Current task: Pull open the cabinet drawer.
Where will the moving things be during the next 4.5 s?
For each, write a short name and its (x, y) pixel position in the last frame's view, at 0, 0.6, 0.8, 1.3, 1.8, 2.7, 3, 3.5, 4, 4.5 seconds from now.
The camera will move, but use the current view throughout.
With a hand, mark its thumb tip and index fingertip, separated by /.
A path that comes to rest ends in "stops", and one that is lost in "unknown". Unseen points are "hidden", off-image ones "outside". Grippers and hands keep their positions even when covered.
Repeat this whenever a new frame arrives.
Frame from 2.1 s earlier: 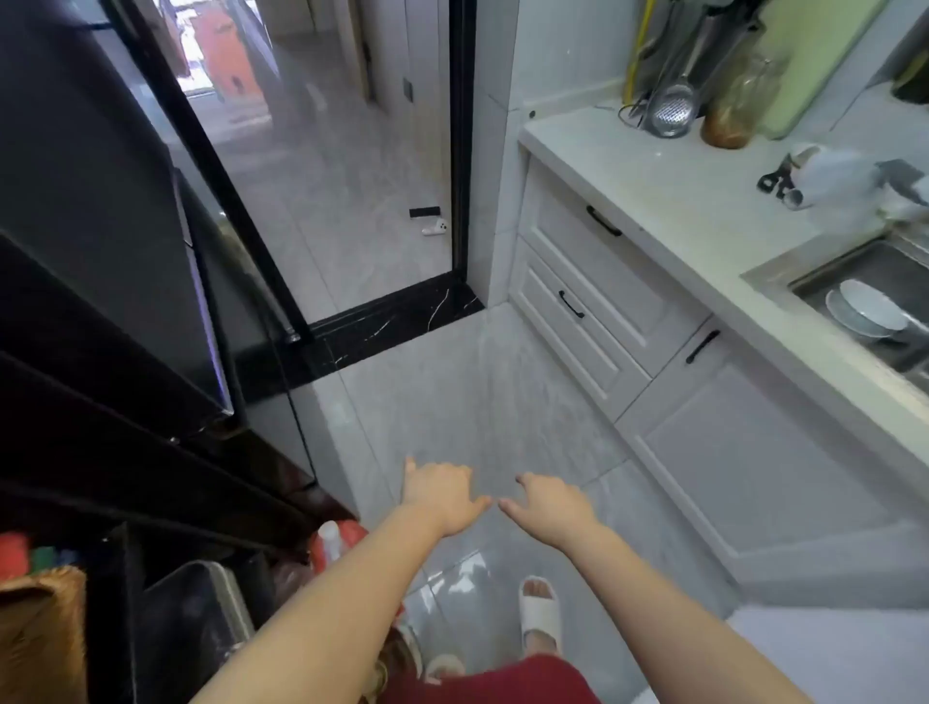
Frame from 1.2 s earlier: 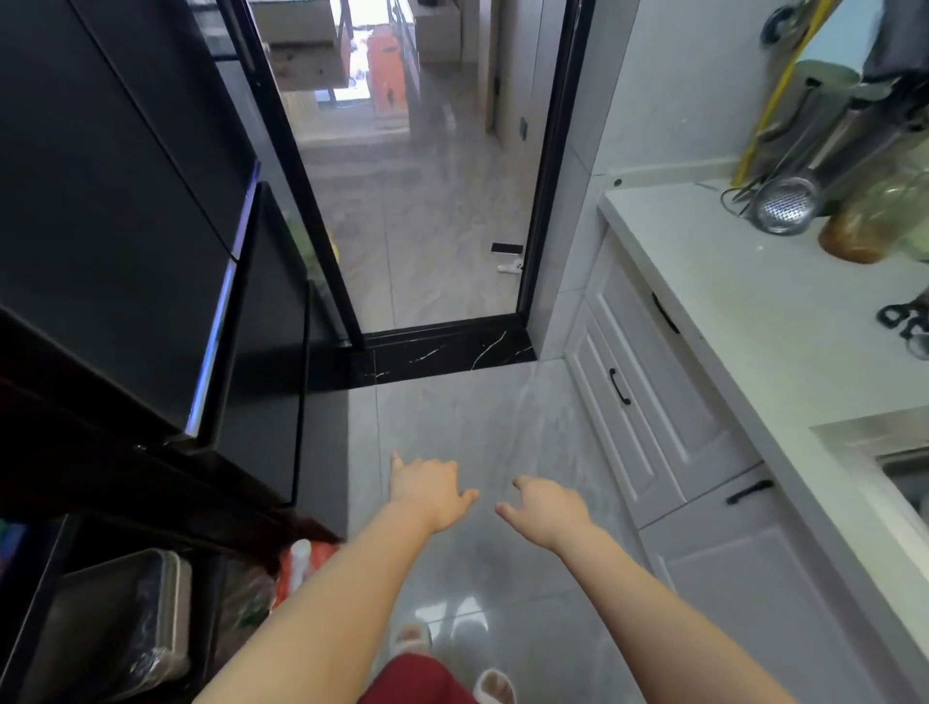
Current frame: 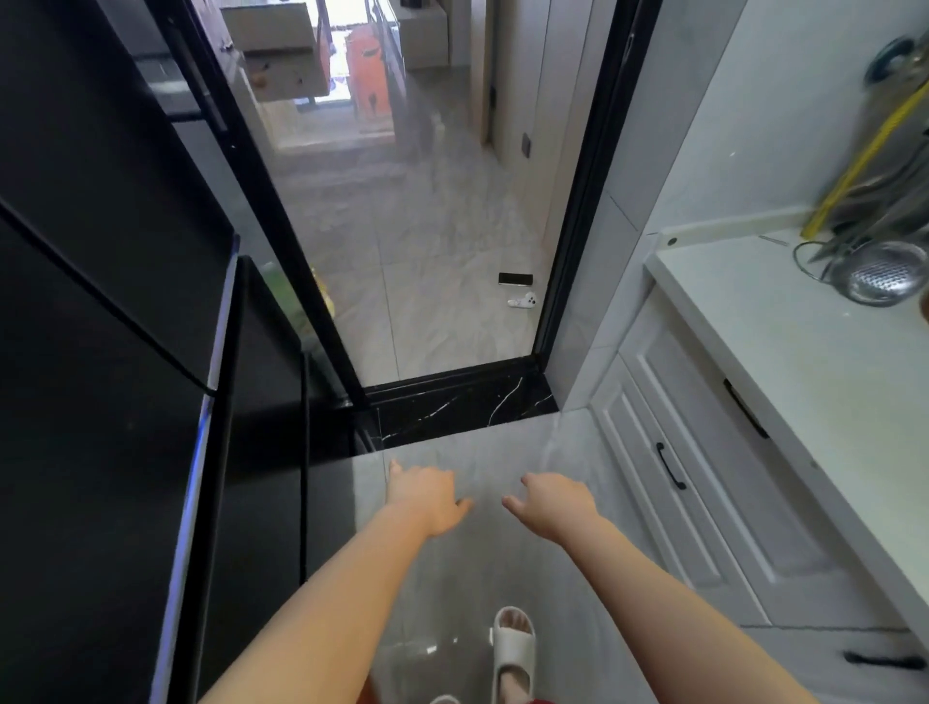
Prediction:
left hand: (471, 494)/(444, 485) (507, 406)/(482, 401) (507, 372)/(491, 363) (542, 345)/(533, 338) (614, 414)/(610, 400) (690, 395)/(686, 388) (697, 387)/(697, 383) (721, 416)/(719, 410) (721, 444)/(746, 422) (711, 424)/(741, 417)
right hand: (506, 493)/(526, 488) (532, 406)/(549, 407) (533, 377)/(553, 379) (563, 366)/(591, 373) (640, 432)/(665, 449) (707, 425)/(728, 444) (708, 402)/(736, 422) (732, 430)/(753, 447) (721, 441)/(763, 441) (694, 448)/(725, 438)

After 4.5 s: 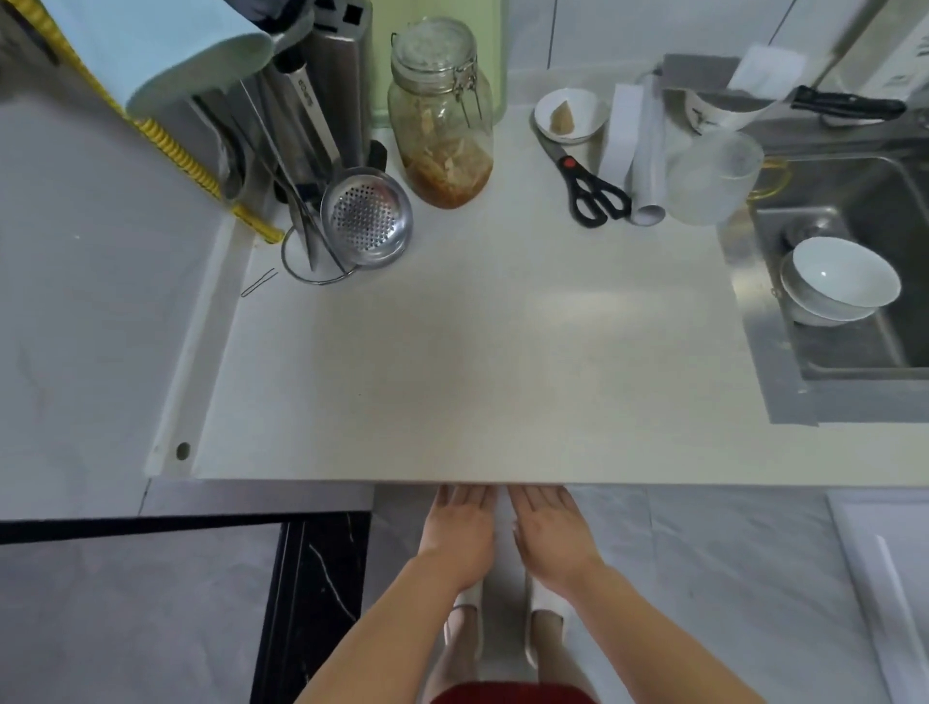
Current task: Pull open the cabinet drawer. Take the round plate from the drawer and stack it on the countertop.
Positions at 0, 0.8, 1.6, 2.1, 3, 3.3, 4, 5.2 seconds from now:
white cabinet drawer with wire dish rack: hidden (493, 484) (485, 481) (479, 524) (477, 559) (477, 577) (476, 620) (485, 576)
round white plate: hidden hidden hidden (594, 506) (594, 506) (594, 506) (594, 506) (617, 584)
left hand: (491, 521)/(489, 467) (480, 513)/(479, 461) (489, 524)/(479, 470) (514, 635)/(479, 564) (476, 657)/(460, 608) (469, 678)/(458, 654) outside (566, 612)/(546, 586)
right hand: (519, 571)/(512, 509) (514, 550)/(496, 495) (513, 536)/(495, 473) (509, 646)/(501, 575) (490, 661)/(512, 639) (514, 680)/(518, 663) outside (666, 623)/(678, 573)

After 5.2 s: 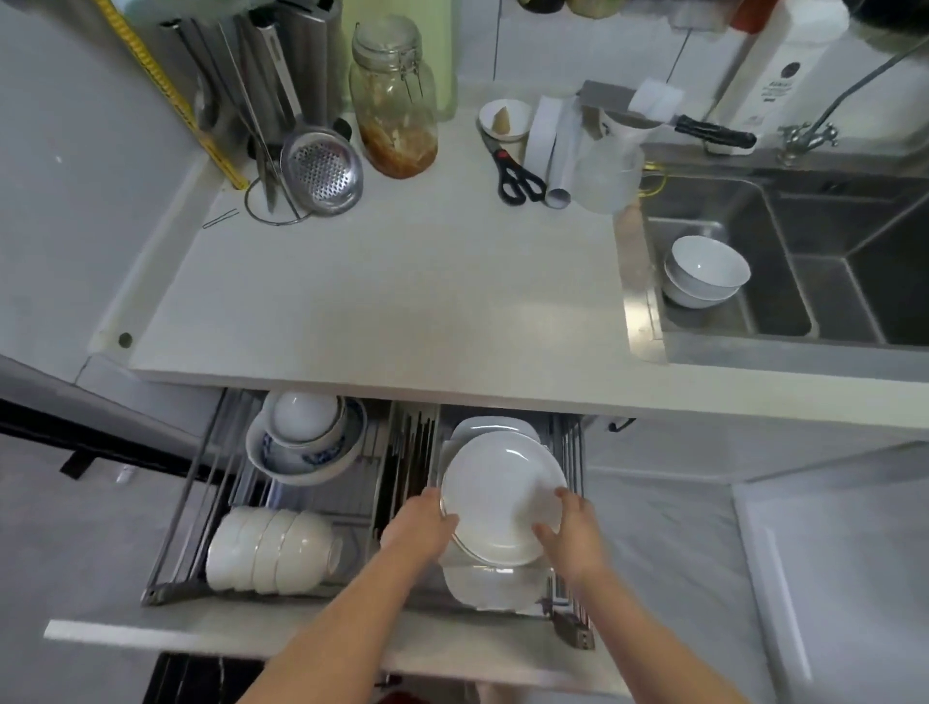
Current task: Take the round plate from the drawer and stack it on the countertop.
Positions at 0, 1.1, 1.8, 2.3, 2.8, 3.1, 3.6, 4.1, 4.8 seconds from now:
round white plate: (502, 495) (508, 487) (512, 476) (521, 325) (521, 274) (528, 268) (534, 266) (536, 257) (536, 257)
left hand: (453, 512)/(442, 497) (442, 477)/(461, 458) (438, 450)/(450, 418) (439, 313)/(449, 281) (446, 271)/(465, 244) (454, 269)/(478, 244) (464, 271)/(480, 246) (466, 327)/(466, 307) (449, 482)/(441, 471)
right hand: (538, 525)/(555, 490) (566, 500)/(557, 474) (588, 489)/(574, 444) (595, 338)/(584, 306) (590, 292)/(576, 267) (597, 290)/(582, 266) (602, 290)/(588, 268) (575, 344)/(578, 333) (561, 511)/(562, 499)

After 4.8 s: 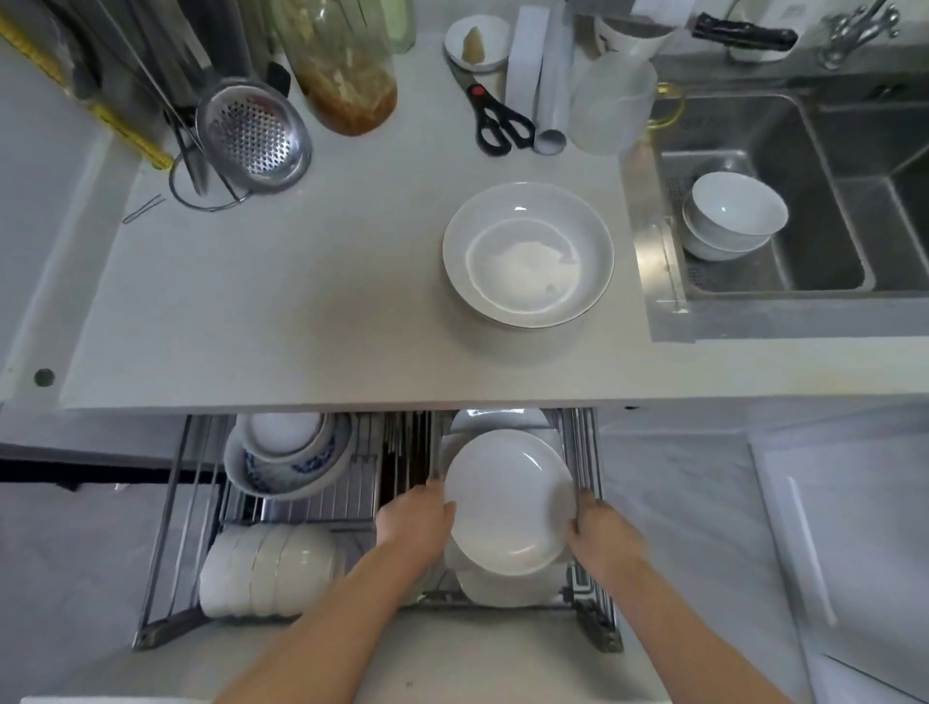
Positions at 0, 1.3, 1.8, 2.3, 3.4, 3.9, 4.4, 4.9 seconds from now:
round white plate: (509, 501) (524, 508) (528, 345) (531, 253) (526, 257) (528, 243) stops
left hand: (450, 493)/(440, 479) (440, 501)/(445, 469) (422, 336)/(429, 283) (433, 242)/(446, 219) (450, 252)/(437, 249) (454, 415)/(448, 382) (458, 497)/(446, 468) (450, 493)/(440, 461)
right hand: (577, 513)/(577, 496) (604, 533)/(606, 489) (632, 370)/(636, 311) (619, 252)/(614, 212) (600, 258)/(615, 253) (583, 406)/(588, 380) (568, 505)/(571, 475) (571, 518)/(580, 480)

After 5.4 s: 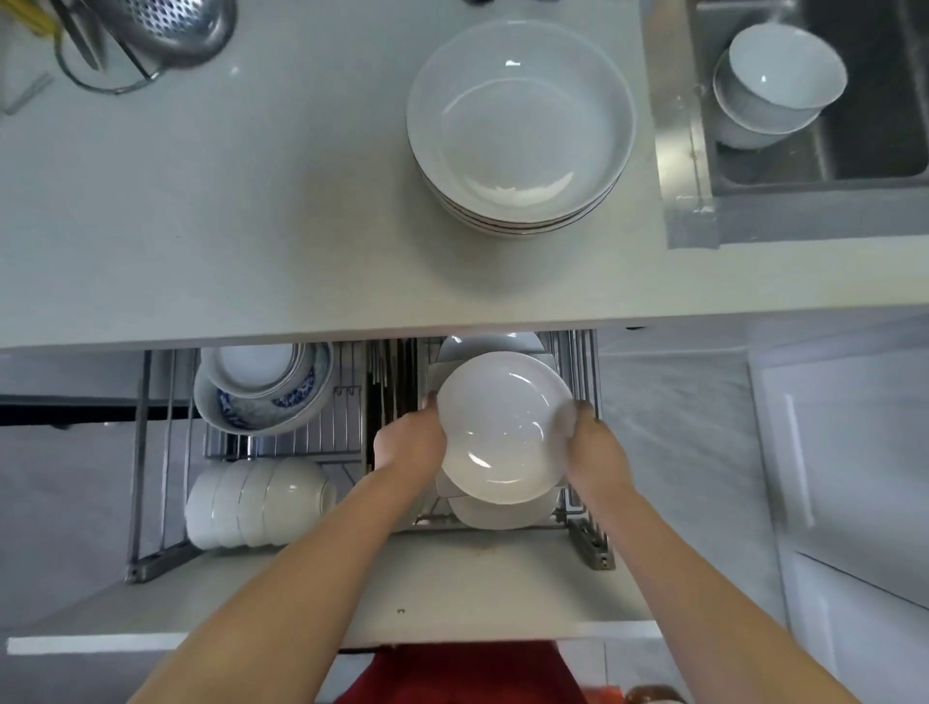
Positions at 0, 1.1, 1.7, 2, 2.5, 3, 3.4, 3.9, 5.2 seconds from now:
round white plate: (505, 427) (549, 290) (537, 101) (525, 125) (520, 131) (522, 115) stops
round white plate: hidden (500, 402) (500, 402) (500, 402) (500, 402) (500, 402) (499, 425) (500, 423) (533, 423)
left hand: (427, 424)/(427, 397) (411, 279)/(434, 225) (403, 67)/(432, 53) (402, 108)/(436, 96) (421, 109)/(413, 104) (468, 338)/(456, 321) (452, 438)/(434, 414) (444, 434)/(428, 391) (428, 439)/(437, 398)
right hand: (579, 438)/(579, 416) (716, 298)/(695, 261) (688, 71)/(659, 44) (654, 97)/(626, 66) (621, 107)/(629, 102) (591, 318)/(593, 281) (555, 442)/(559, 399) (561, 452)/(575, 399) (657, 449)/(649, 418)

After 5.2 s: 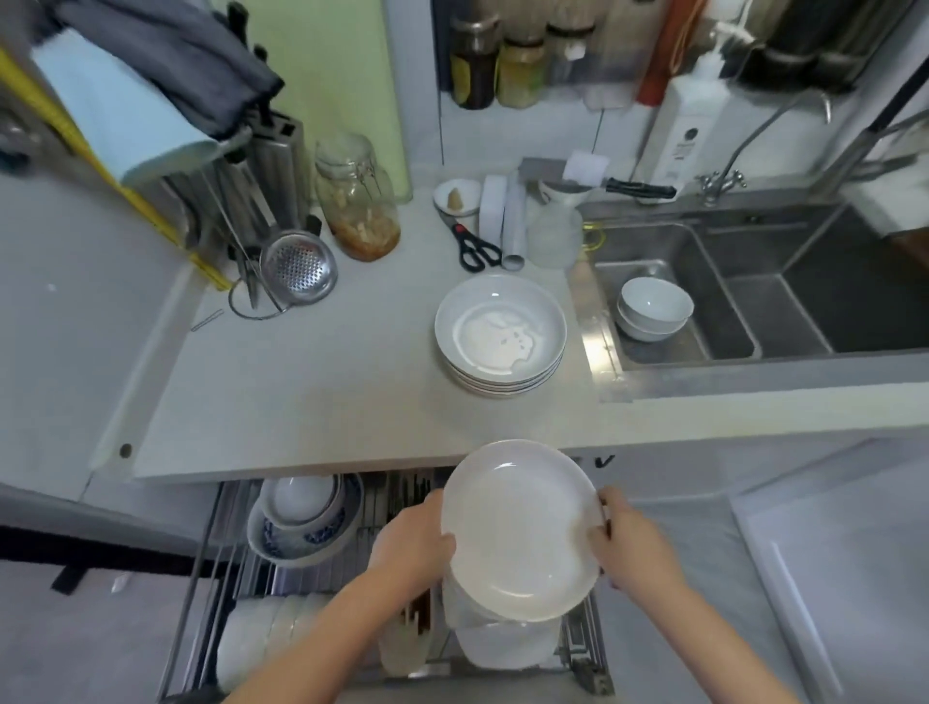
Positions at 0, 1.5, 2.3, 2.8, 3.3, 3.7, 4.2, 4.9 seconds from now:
round white plate: (523, 530) (502, 330) (503, 317) stops
round white plate: hidden (499, 536) (499, 536) (499, 547) (501, 552) (500, 550) (511, 561) (508, 376)
left hand: (447, 526)/(452, 501) (431, 313)/(446, 316) (461, 485)/(447, 449) (456, 570)/(439, 548) (441, 552)/(440, 516) (436, 550)/(436, 527) (439, 562)/(439, 532) (418, 380)/(436, 343)
right hand: (603, 530)/(596, 509) (575, 310)/(561, 314) (548, 470)/(551, 453) (523, 574)/(549, 538) (551, 561)/(558, 526) (555, 554)/(556, 536) (575, 562)/(570, 527) (589, 385)/(573, 346)

